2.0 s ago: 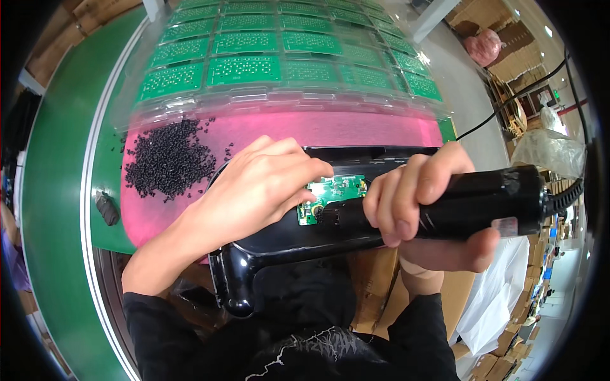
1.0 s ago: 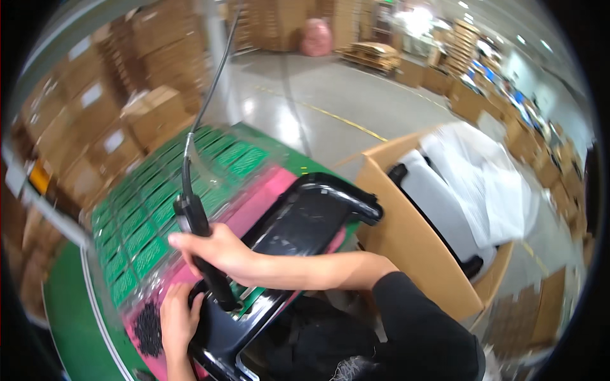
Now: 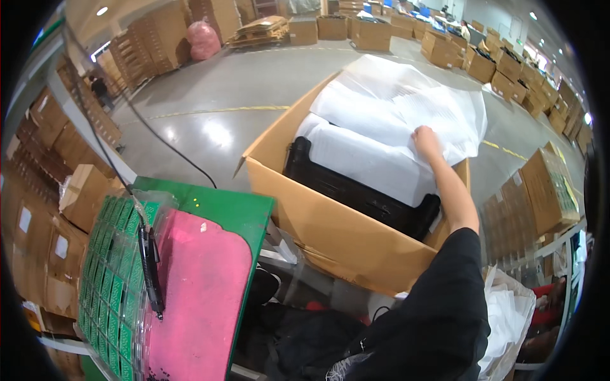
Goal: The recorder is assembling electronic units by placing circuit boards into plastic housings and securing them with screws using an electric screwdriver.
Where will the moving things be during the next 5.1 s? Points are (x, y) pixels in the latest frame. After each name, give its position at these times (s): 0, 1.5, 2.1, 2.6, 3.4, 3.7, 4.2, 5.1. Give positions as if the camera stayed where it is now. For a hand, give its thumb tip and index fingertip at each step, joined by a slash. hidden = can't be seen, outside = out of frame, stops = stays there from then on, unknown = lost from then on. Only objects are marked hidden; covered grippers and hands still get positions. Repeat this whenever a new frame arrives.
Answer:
black plastic housing: (360, 195) (360, 195) (358, 128) (354, 87) (219, 311) (217, 317) stops
green circuit board: hidden hidden (100, 326) (100, 326) (100, 326) (100, 326) (117, 326) (192, 351)
white foam wrapping sheet: (405, 103) (489, 308) hidden hidden hidden hidden hidden hidden
left hand: outside (219, 346)/(220, 342) (251, 336)/(246, 331) (250, 357)/(242, 347) (317, 369)/(301, 352) (183, 355)/(160, 342) (163, 360)/(123, 346) (214, 370)/(183, 352)
right hand: (410, 137)/(415, 136) (501, 236)/(500, 236) (383, 155)/(383, 149) (376, 81)/(372, 81) (223, 328)/(214, 327) (136, 290)/(127, 279) (125, 307)/(108, 311) (230, 334)/(198, 314)

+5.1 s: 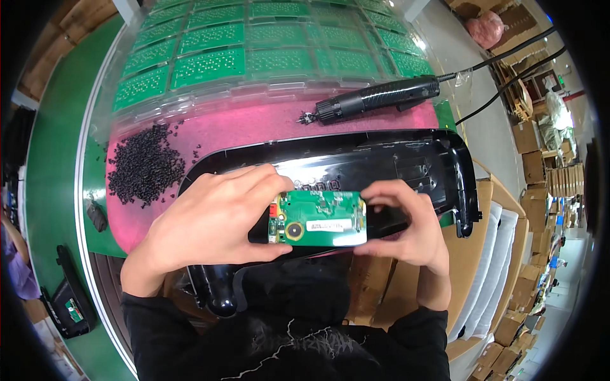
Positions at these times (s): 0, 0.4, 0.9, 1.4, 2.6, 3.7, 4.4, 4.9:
black electric screwdriver: (376, 99) (376, 99) (376, 99) (376, 99) (351, 56) (341, 244) (389, 255) (383, 259)
green circuit board: (319, 218) (313, 194) (314, 191) (310, 190) (306, 189) (298, 188) (303, 189) (303, 189)
left hand: (277, 242)/(285, 187) (275, 226)/(278, 175) (277, 226)/(279, 172) (277, 223)/(281, 169) (277, 221)/(278, 168) (277, 198)/(277, 187) (283, 201)/(288, 192) (285, 202)/(291, 191)
right hand: (357, 247)/(365, 193) (352, 215)/(352, 168) (353, 211)/(352, 166) (354, 208)/(355, 160) (349, 29)/(343, 14) (527, 312)/(470, 209) (520, 354)/(532, 271) (505, 358)/(518, 277)

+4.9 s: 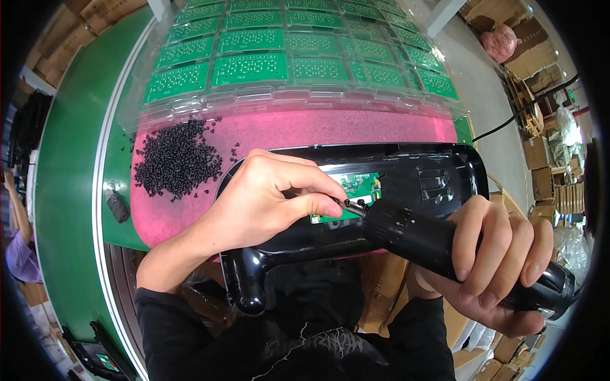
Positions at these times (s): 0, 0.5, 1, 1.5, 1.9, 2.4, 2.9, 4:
black electric screwdriver: (457, 250) (461, 250) (475, 190) (465, 168) (460, 170) (442, 226) (411, 182) (462, 166)
left hand: (330, 207)/(337, 197) (324, 202)/(334, 192) (314, 188)/(304, 186) (323, 218)/(321, 204) (319, 213)/(313, 203) (332, 209)/(330, 196) (314, 158)/(299, 163) (316, 188)/(313, 183)
right hand: (525, 337)/(533, 270) (519, 341)/(525, 270) (518, 210)/(469, 159) (496, 179)/(447, 145) (486, 182)/(439, 142) (538, 297)/(522, 221) (477, 199)/(404, 149) (507, 165)/(451, 138)

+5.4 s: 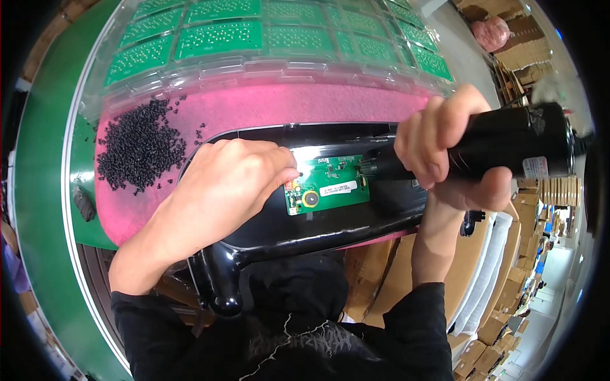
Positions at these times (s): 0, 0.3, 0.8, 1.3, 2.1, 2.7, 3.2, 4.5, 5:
black electric screwdriver: (467, 148) (475, 180) (477, 240) (483, 196) (466, 241) (439, 230) (410, 235) (468, 123) (468, 123)
black plastic housing: (335, 190) (335, 190) (335, 190) (335, 190) (335, 190) (335, 190) (314, 192) (9, 166) hidden
green circuit board: (327, 184) (327, 185) (330, 183) (330, 183) (330, 183) (330, 183) (314, 183) (16, 165) hidden
left hand: (288, 177)/(283, 170) (292, 182)/(285, 174) (316, 204)/(316, 187) (295, 167)/(310, 153) (307, 199)/(323, 174) (280, 172)/(315, 157) (275, 146)/(295, 120) (35, 266)/(33, 251) (43, 215)/(36, 219)
right hand: (522, 189)/(451, 122) (549, 219)/(488, 147) (560, 313)/(549, 236) (533, 229)/(475, 172) (546, 329)/(543, 242) (499, 317)/(445, 211) (339, 336)/(326, 226) (470, 374)/(476, 369) (491, 252)/(498, 260)

